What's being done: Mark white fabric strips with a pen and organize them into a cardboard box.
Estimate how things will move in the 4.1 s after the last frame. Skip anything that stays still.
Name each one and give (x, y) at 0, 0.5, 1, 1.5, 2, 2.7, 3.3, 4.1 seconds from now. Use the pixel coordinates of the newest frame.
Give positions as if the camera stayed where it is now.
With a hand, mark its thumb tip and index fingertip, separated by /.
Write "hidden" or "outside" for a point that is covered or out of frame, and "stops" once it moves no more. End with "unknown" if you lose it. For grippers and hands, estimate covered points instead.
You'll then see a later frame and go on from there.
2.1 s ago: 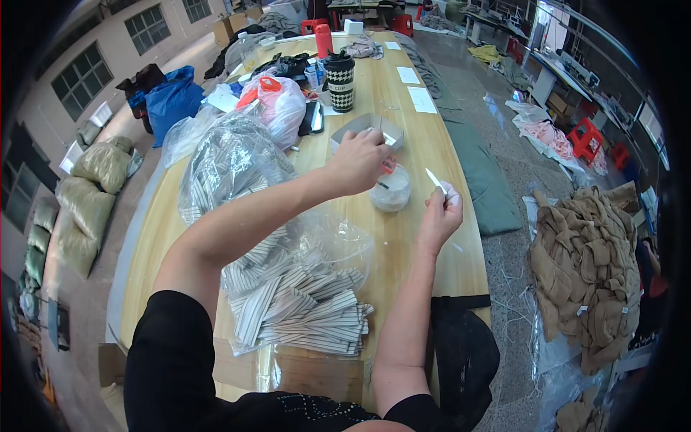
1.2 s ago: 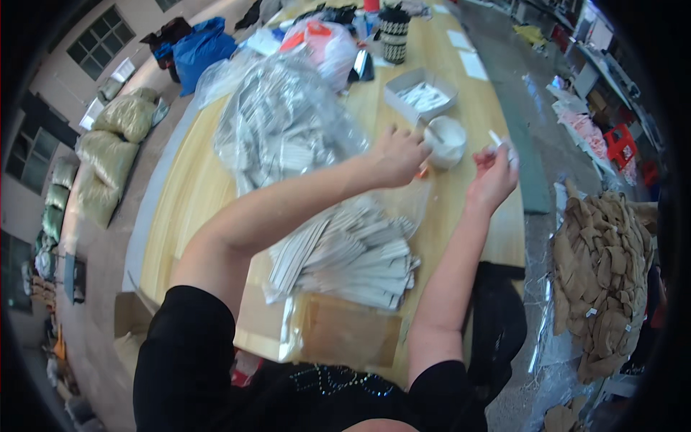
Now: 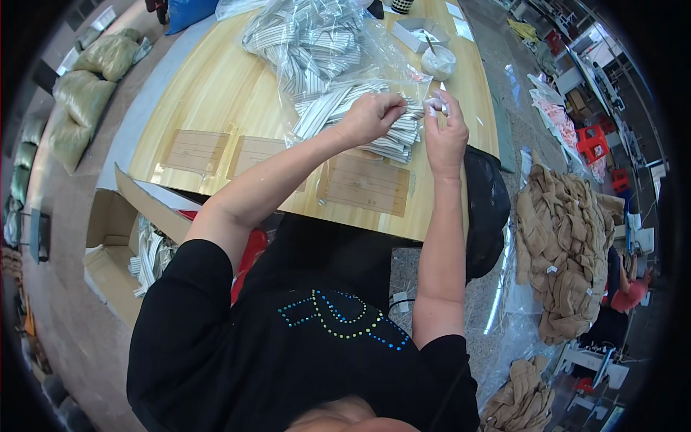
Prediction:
white marking pen: (443, 95) (417, 179) (427, 186) (423, 189) (423, 189) (431, 193) (418, 201) (391, 192)
white striped fabric strip: (387, 111) (372, 195) (361, 195) stops
left hand: (403, 112)/(403, 108) (361, 194)/(374, 178) (378, 238)/(387, 206) (376, 215)/(385, 205) (377, 221)/(386, 206) (387, 243)/(396, 211) (391, 246)/(404, 215) (386, 245)/(389, 232)
right hand: (435, 108)/(442, 89) (403, 190)/(409, 178) (403, 201)/(416, 184) (400, 201)/(414, 185) (403, 201)/(415, 185) (412, 197)/(427, 183) (408, 200)/(411, 196) (383, 192)/(386, 188)

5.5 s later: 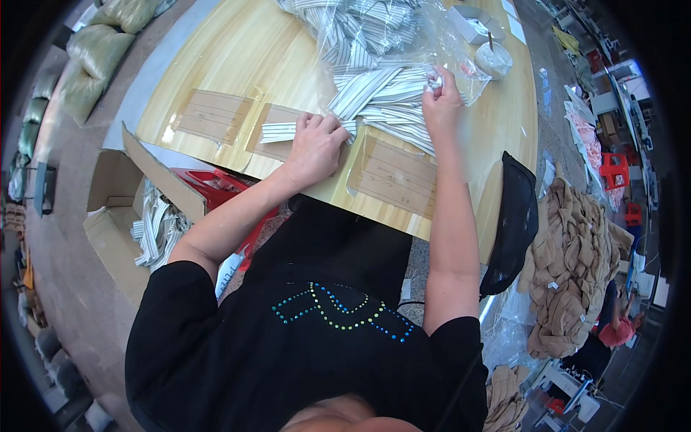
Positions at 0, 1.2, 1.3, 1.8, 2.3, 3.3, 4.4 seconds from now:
white marking pen: (437, 76) (457, 192) (458, 193) (459, 196) (462, 209) (424, 194) (465, 117)
white striped fabric strip: (302, 131) (321, 132) stops
left hand: (336, 143)/(345, 139) (403, 219)/(416, 206) (404, 228)/(417, 209) (404, 239)/(421, 212) (404, 251)/(421, 214) (402, 251)/(415, 225) (407, 216)/(409, 211)
right hand: (428, 89)/(434, 70) (434, 201)/(448, 188) (433, 202)/(448, 189) (432, 205)/(450, 190) (457, 206)/(459, 199) (416, 192)/(420, 188) (455, 114)/(460, 101)

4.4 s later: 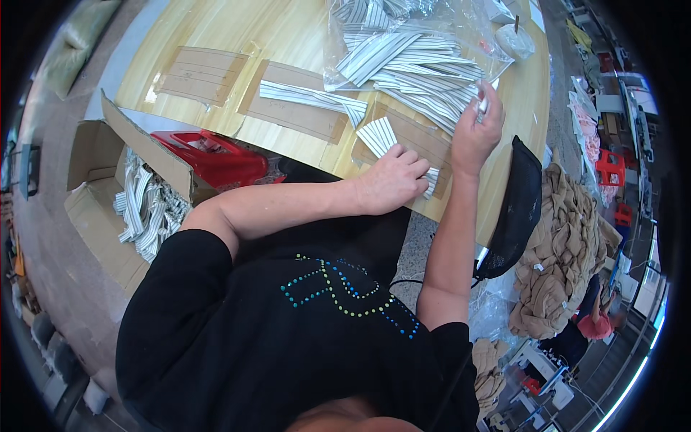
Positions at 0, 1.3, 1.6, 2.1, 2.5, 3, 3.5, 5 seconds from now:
white marking pen: (487, 99) (463, 175) (460, 171) (460, 174) (468, 189) (455, 186) (435, 173) (523, 128)
white striped fabric strip: (396, 157) (340, 120) stops
white striped fabric strip: hidden (396, 161) (396, 161) (394, 163) (396, 164) (396, 163) (392, 161) (312, 99)
left hand: (413, 192)/(415, 186) (406, 217)/(424, 186) (405, 219)/(424, 184) (400, 219)/(422, 184) (404, 223)/(426, 189) (407, 224)/(429, 195) (403, 223)/(421, 199) (341, 119)/(353, 112)
right hand: (477, 94)/(484, 82) (438, 177)/(459, 167) (436, 173)/(457, 163) (437, 176)/(458, 163) (448, 178)/(462, 170) (444, 182)/(448, 178) (427, 170)/(430, 165) (496, 125)/(511, 108)

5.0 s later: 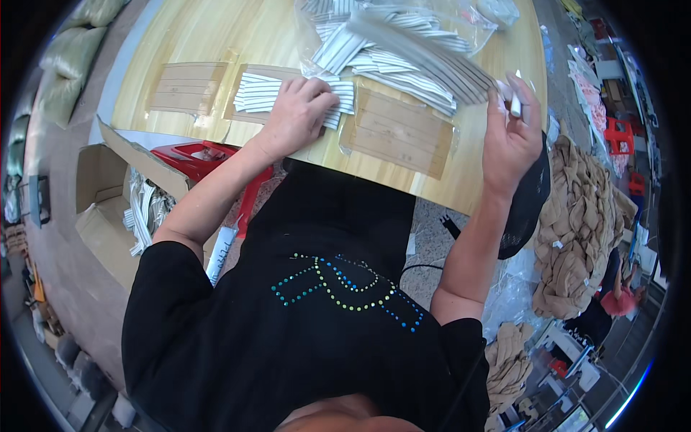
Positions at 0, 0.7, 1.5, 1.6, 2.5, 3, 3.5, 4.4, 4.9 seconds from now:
white marking pen: (516, 95) (462, 147) (464, 150) (465, 150) (454, 169) (429, 155) (397, 138) (464, 84) (485, 83)
white striped fabric strip: (426, 56) (388, 141) (389, 150) (389, 150) (391, 150) (387, 149) (387, 147) (299, 91) (289, 85)
left hand: (327, 111)/(338, 103) (414, 195)/(429, 174) (411, 207)/(429, 177) (411, 207)/(429, 177) (412, 212)/(433, 181) (410, 210)/(420, 189) (416, 201)/(427, 182) (335, 116)/(344, 108) (320, 105)/(327, 92)
right hand: (487, 95)/(499, 75) (436, 161)/(452, 139) (438, 161)/(455, 138) (439, 160)/(456, 138) (444, 166)/(448, 159) (420, 152)/(424, 148) (390, 139)/(393, 130) (469, 97)/(460, 76) (477, 86)/(481, 73)

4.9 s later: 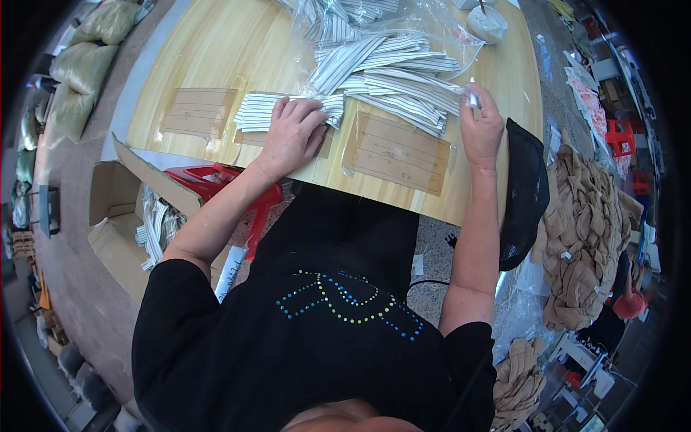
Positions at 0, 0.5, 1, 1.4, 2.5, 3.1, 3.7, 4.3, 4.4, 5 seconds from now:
white marking pen: (473, 93) (449, 167) (462, 166) (463, 166) (445, 169) (398, 158) (468, 100) (474, 99) (488, 91) (443, 156)
white striped fabric strip: (416, 82) (394, 163) (385, 164) (386, 165) (387, 165) (385, 165) (389, 160) (291, 113) (289, 114) (291, 127)
white striped fabric strip: hidden hidden hidden hidden hidden hidden hidden (413, 83) (427, 74) (378, 157)
left hand: (319, 129)/(325, 116) (348, 144)/(358, 118) (413, 224)/(424, 187) (415, 228)/(425, 188) (415, 228)/(427, 197) (417, 218)/(425, 198) (416, 189)/(416, 186) (313, 129)/(327, 120) (311, 128)/(324, 118) (420, 197)/(433, 178)
right hand: (465, 97)/(468, 84) (438, 171)/(443, 156) (436, 174)/(457, 154) (436, 175)/(459, 156) (432, 168)/(435, 163) (392, 162)/(395, 151) (461, 118)/(459, 96) (466, 110)/(465, 92) (472, 101)/(476, 82) (437, 173)/(434, 152)

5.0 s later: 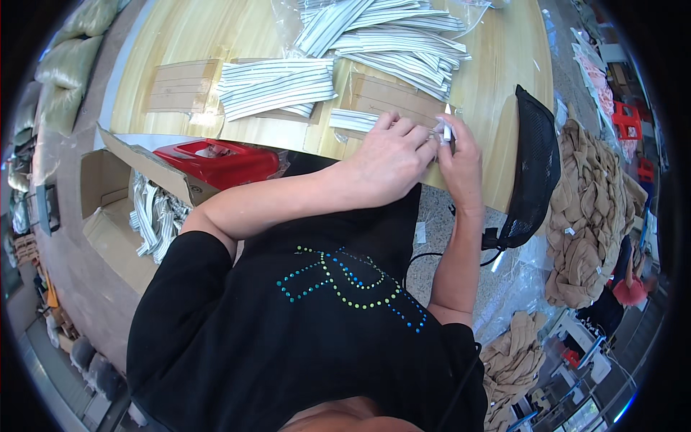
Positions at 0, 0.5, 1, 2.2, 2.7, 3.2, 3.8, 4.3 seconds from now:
white marking pen: (447, 123) (467, 132) (476, 151) (428, 129) (394, 123) (478, 49) (475, 142) (460, 139)
white striped fabric strip: (376, 123) (385, 132) (386, 134) (388, 131) (392, 131) (388, 135) (291, 66) (291, 66)
white striped fabric strip: hidden hidden hidden hidden hidden hidden (396, 110) (382, 129)
left hand: (423, 166)/(437, 146) (413, 184)/(425, 156) (412, 195)/(427, 159) (414, 191)/(424, 171) (416, 187)/(425, 168) (406, 159)/(414, 151) (283, 48)/(300, 26) (414, 182)/(430, 154)
right hand: (441, 141)/(438, 119) (438, 141)/(459, 122) (461, 145)/(470, 136) (418, 134)/(420, 127) (384, 126)/(388, 117) (472, 58)/(473, 41) (456, 139)/(470, 129) (441, 143)/(456, 128)

